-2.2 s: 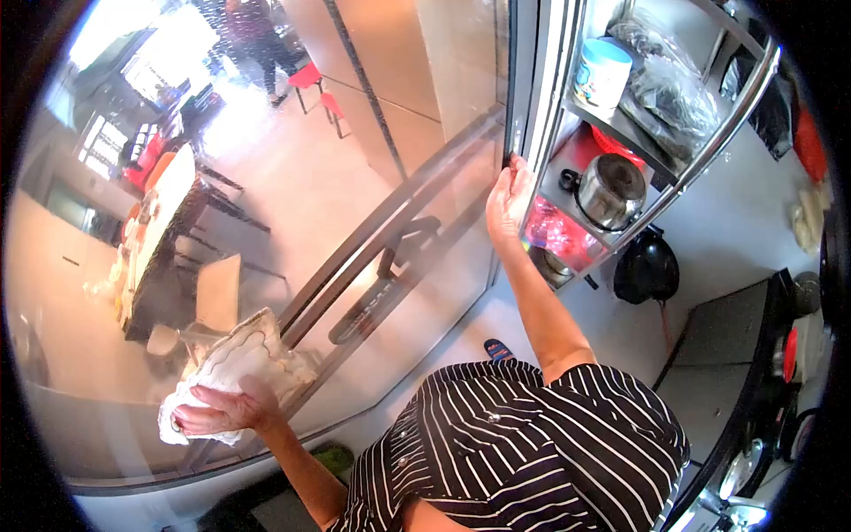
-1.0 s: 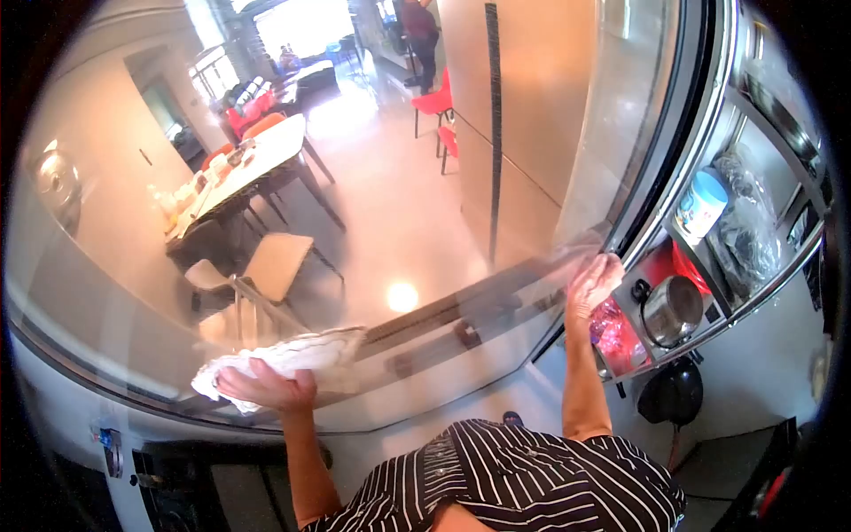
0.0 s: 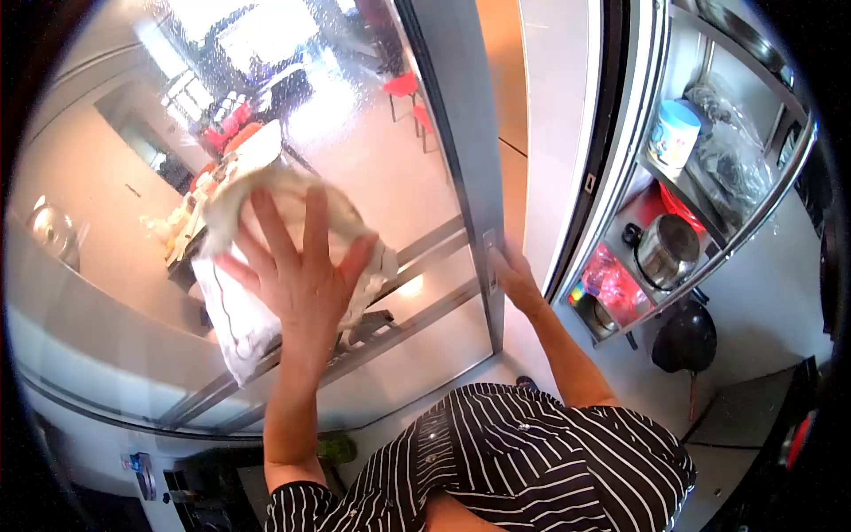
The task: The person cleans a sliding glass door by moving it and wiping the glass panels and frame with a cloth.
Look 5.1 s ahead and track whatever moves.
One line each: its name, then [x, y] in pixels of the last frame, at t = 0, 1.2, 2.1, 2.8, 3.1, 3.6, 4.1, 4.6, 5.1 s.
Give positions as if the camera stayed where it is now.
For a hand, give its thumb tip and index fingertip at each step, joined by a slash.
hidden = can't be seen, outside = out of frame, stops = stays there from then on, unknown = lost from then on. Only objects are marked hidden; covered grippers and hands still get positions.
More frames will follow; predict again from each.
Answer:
white cleaning cloth: [286, 259] outside [171, 111] [170, 139] [170, 140] [168, 178] [146, 183] [139, 195] [132, 184]
sliding glass door with grey frame: [319, 293] [257, 284] [257, 303] [270, 307] [252, 331] stops
right hand: [489, 252]/[491, 226] [458, 277]/[455, 244] [450, 284]/[444, 258] [449, 285]/[442, 258] [477, 208]/[480, 162] [158, 150]/[141, 76] [148, 119]/[117, 73] [127, 112]/[104, 68] [111, 106]/[94, 63]

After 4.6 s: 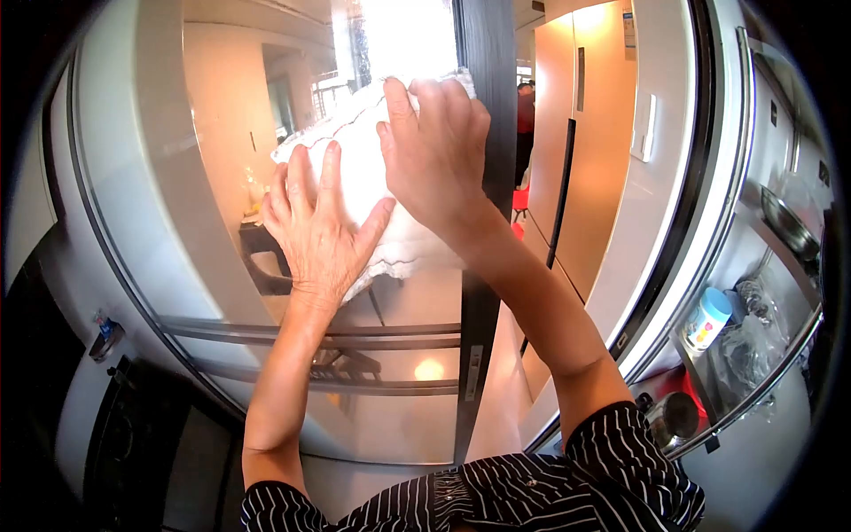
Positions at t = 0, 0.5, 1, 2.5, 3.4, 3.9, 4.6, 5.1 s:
white cleaning cloth: [370, 180] [368, 170] [369, 195] [387, 345] [332, 292] [363, 373] [295, 362] [324, 371]
left hand: [381, 203]/[334, 145] [382, 195]/[334, 141] [382, 211]/[335, 157] [379, 364]/[365, 334] [324, 309]/[298, 282] [313, 422]/[301, 405] [310, 498]/[299, 490] [315, 524]/[303, 520]
right hand: [392, 131]/[400, 97] [383, 116]/[392, 83] [393, 164]/[393, 120] [415, 355]/[405, 328] [332, 252]/[333, 209] [377, 376]/[352, 362] [310, 367]/[291, 345] [339, 378]/[322, 352]

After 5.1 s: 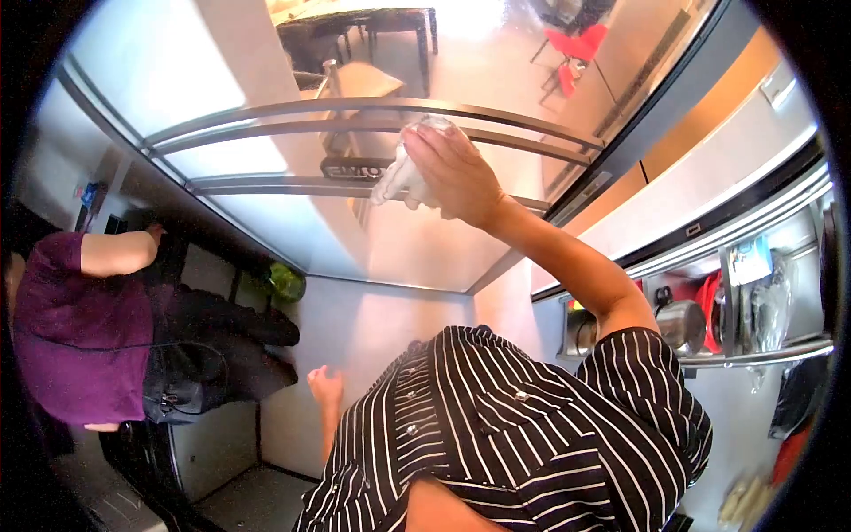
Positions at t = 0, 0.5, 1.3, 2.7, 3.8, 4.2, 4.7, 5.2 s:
white cleaning cloth: [412, 166] [429, 172] [413, 188] [416, 198] [395, 184] [389, 187] [454, 190] [515, 185]
left hand: [339, 372]/[325, 368] [368, 387]/[356, 387] [389, 419]/[386, 429] [376, 417]/[377, 421] [367, 415]/[370, 417] [370, 419]/[371, 424] [363, 409]/[363, 410] [353, 391]/[354, 392]
right hand: [430, 178]/[417, 137] [440, 189]/[410, 153] [427, 184]/[400, 161] [433, 199]/[411, 175] [405, 191]/[383, 162] [400, 189]/[376, 163] [472, 191]/[451, 161] [528, 189]/[530, 154]

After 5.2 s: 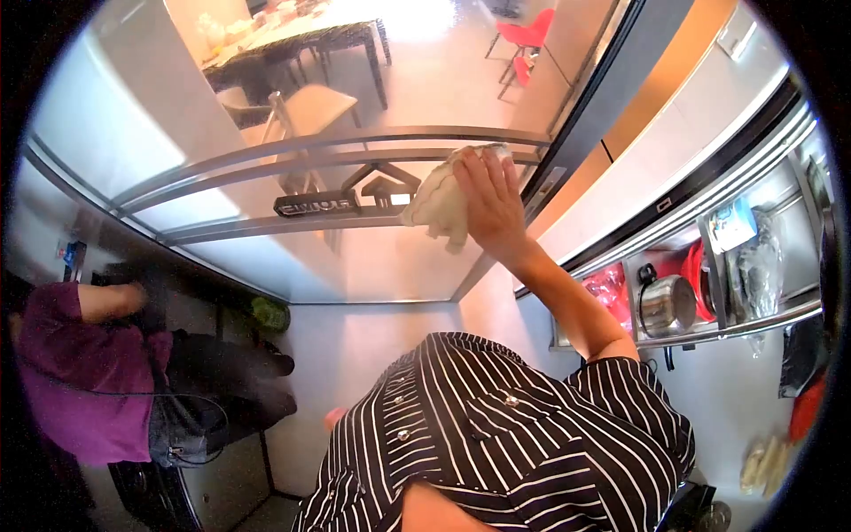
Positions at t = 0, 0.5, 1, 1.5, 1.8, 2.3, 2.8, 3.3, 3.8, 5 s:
white cleaning cloth: [449, 197] [416, 201] [470, 189] [453, 77] [509, 164] hidden hidden hidden [432, 65] [317, 336]
left hand: [346, 410]/[347, 410] [346, 409]/[347, 409] [348, 411]/[348, 412] [340, 402]/[341, 403] [262, 362]/[263, 362] [150, 333]/[152, 331] unknown
right hand: [465, 197]/[458, 163] [430, 202]/[417, 173] [472, 194]/[463, 166] [537, 31]/outside [502, 131]/[536, 110] unknown

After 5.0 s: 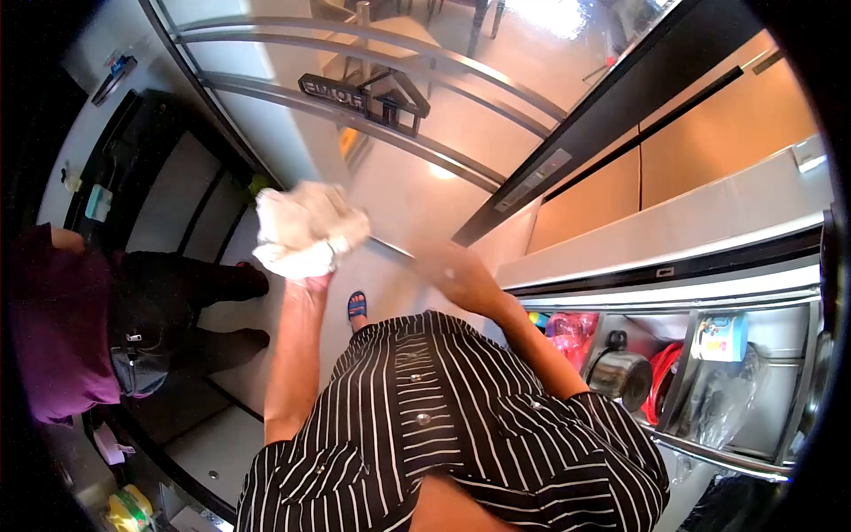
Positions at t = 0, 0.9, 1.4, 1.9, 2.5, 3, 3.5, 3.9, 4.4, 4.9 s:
white cleaning cloth: [308, 229] [431, 98] [421, 102] [441, 100] [425, 92] [387, 118] [397, 167] [415, 176] [399, 174] [425, 150]
sliding glass door with grey frame: [366, 47] [380, 4] [408, 3] [398, 2] outside outside [350, 9] [339, 28] [329, 22] outside
left hand: [358, 235]/[333, 227] [445, 72]/[388, 49] [433, 74]/[383, 53] [465, 98]/[400, 55] [451, 125]/[421, 84] [399, 104]/[381, 82] [411, 122]/[408, 108] [413, 127]/[412, 116] [397, 129]/[398, 118] [440, 126]/[419, 105]
right hand: [421, 270]/[416, 252] [530, 283]/[530, 272] [588, 151]/[644, 132] [570, 119]/[616, 92] [558, 110]/[555, 69] [585, 94]/[547, 45] [577, 99]/[543, 64] [571, 108]/[537, 74] [570, 123]/[538, 77] [555, 121]/[518, 78]

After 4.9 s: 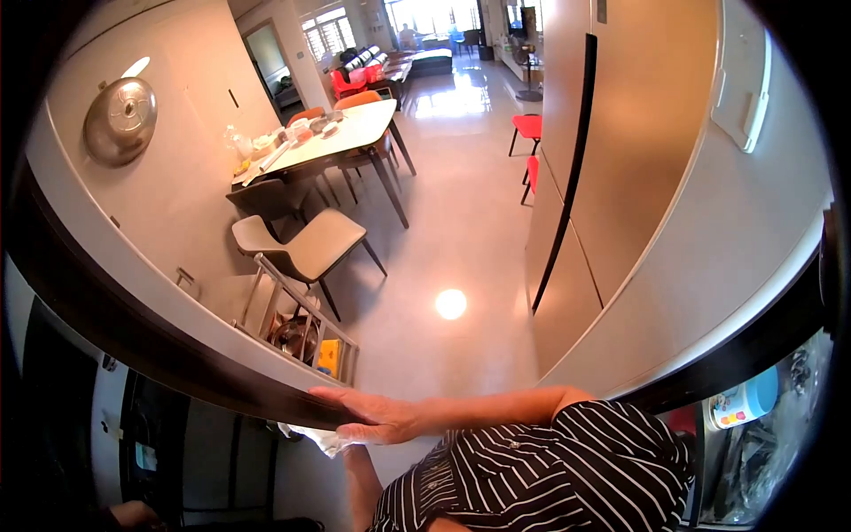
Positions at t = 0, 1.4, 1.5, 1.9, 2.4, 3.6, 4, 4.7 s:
white cleaning cloth: [319, 438] [223, 429] [189, 419] [305, 427] [276, 448] hidden [187, 416] [351, 441]
sliding glass door with grey frame: [179, 372] [210, 363] stops
left hand: [315, 421]/[305, 395] [257, 422]/[190, 385] [203, 400]/[145, 367] [274, 424]/[268, 412] [326, 440]/[246, 421] unknown
right hand: [342, 434]/[314, 391] [343, 391]/[298, 406] [334, 399]/[296, 401] [352, 401]/[314, 404] [357, 400]/[326, 402] [352, 392]/[320, 409] [348, 395]/[314, 401] [427, 429]/[406, 412]

